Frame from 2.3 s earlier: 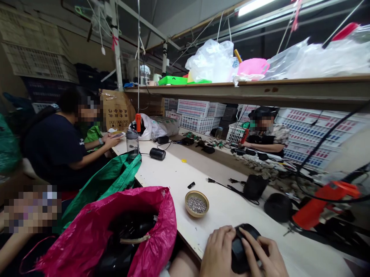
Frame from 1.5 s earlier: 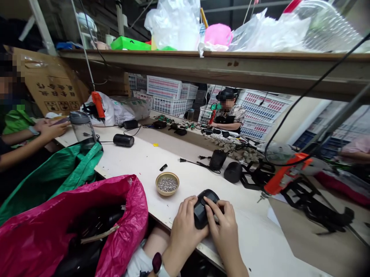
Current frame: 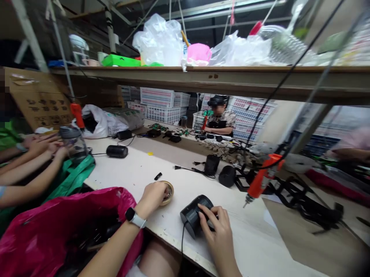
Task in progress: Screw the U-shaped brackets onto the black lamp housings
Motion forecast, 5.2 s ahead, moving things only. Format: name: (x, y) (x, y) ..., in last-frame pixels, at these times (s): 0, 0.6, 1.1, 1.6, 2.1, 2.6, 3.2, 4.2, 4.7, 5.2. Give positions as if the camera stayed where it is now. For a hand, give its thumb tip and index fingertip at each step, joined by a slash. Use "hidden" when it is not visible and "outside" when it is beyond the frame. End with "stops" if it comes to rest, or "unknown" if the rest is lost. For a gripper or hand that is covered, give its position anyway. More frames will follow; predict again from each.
black lamp housing: (196, 215) (202, 216) (203, 212) (202, 213) (201, 214) (201, 213) (200, 215) (199, 221) (199, 217) (199, 217)
black U-shaped bracket: (207, 221) (209, 222) (211, 224) stops
orange electric screwdriver: (263, 178) (263, 178) (263, 178) (263, 178) (258, 191) (244, 187) (245, 177) (211, 164) (241, 203) hidden
left hand: (169, 192)/(165, 194) (198, 214)/(199, 214) (201, 224)/(204, 223) (204, 226)/(201, 228) (201, 227)/(205, 230) (203, 228)/(205, 230) (203, 227)/(197, 209) (201, 228)/(194, 207) (183, 207)/(180, 195) (170, 191)/(168, 193)

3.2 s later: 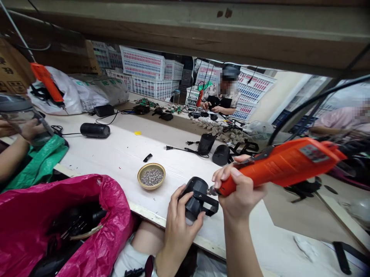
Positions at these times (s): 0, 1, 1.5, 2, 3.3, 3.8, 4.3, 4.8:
black lamp housing: (194, 197) (193, 203) (193, 199) (193, 199) (193, 199) (193, 199) (193, 197) (184, 184)
black U-shaped bracket: (208, 204) (209, 206) (209, 205) (209, 205) (209, 205) (209, 205) (207, 204) (174, 172)
orange electric screwdriver: (277, 166) (219, 146) (254, 195) hidden hidden hidden outside outside
small silver screw: hidden hidden hidden hidden (201, 235) (203, 235) (230, 228) (232, 227)
left hand: (197, 209)/(192, 192) (194, 209)/(188, 190) (176, 191)/(173, 179) (161, 173)/(159, 175) (198, 235)/(199, 241) (198, 236)/(202, 242) (206, 225)/(208, 218) (187, 198)/(183, 179)
right hand: (231, 167)/(236, 160) (196, 162)/(197, 159) (250, 179)/(253, 169) unknown

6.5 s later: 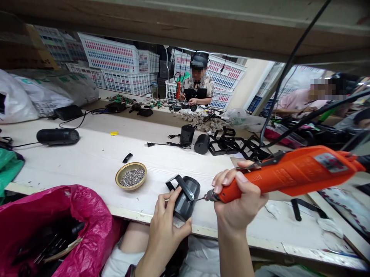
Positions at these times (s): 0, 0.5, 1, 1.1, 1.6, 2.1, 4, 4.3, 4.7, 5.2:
black lamp housing: (186, 198) (186, 198) (187, 198) (186, 197) (186, 196) (184, 195) hidden outside (47, 255) hidden
orange electric screwdriver: (286, 175) (284, 174) (272, 171) (267, 170) (259, 168) (218, 145) (225, 135) stops
left hand: (183, 216)/(179, 188) (184, 216)/(186, 188) (184, 213)/(186, 188) (184, 213)/(186, 188) (183, 212)/(184, 186) (184, 205)/(182, 181) unknown
right hand: (238, 172)/(241, 166) (237, 172)/(239, 166) (231, 170)/(235, 166) (228, 170)/(232, 165) (219, 167)/(224, 164) (195, 153)/(197, 152) (200, 183)/(198, 183) (195, 186)/(194, 186) (209, 198)/(205, 199) (239, 177)/(237, 178)

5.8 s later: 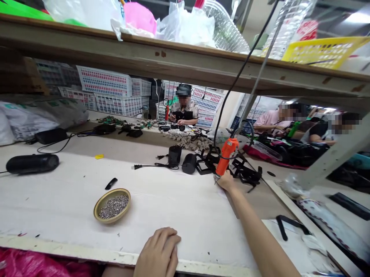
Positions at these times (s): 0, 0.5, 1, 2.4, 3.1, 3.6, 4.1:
black lamp housing: (189, 163) (190, 163) (189, 168) (161, 222) (165, 225) (163, 221) (164, 221)
black U-shaped bracket: hidden (232, 169) (239, 172) (167, 234) (160, 230) (156, 228) (160, 231)
left hand: (171, 247)/(180, 241) (195, 179)/(197, 171) (188, 166)/(183, 164) (153, 246)/(162, 213) (156, 247)/(160, 213) (160, 238)/(159, 209) (164, 237)/(162, 205)
right hand: (213, 175)/(215, 170) (228, 172)/(227, 176) (226, 169)/(233, 176) (183, 235)/(180, 218) (173, 226)/(166, 216) (170, 212)/(165, 206) (170, 209)/(166, 204)

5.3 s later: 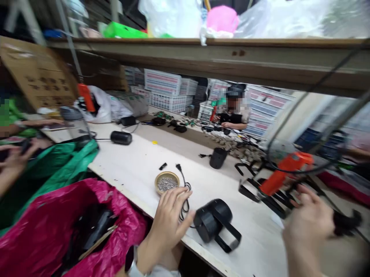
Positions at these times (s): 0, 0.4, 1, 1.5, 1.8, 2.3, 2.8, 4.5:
orange electric screwdriver: (283, 174) (290, 189) (322, 269) (262, 229) (258, 225) hidden (284, 185) (248, 170)
left hand: (189, 208)/(190, 192) (168, 183)/(167, 186) (175, 190)/(180, 189) (187, 247)/(189, 246) (188, 249)/(186, 242) (190, 235)/(189, 218) (210, 235)/(208, 203) (208, 233)/(208, 206)

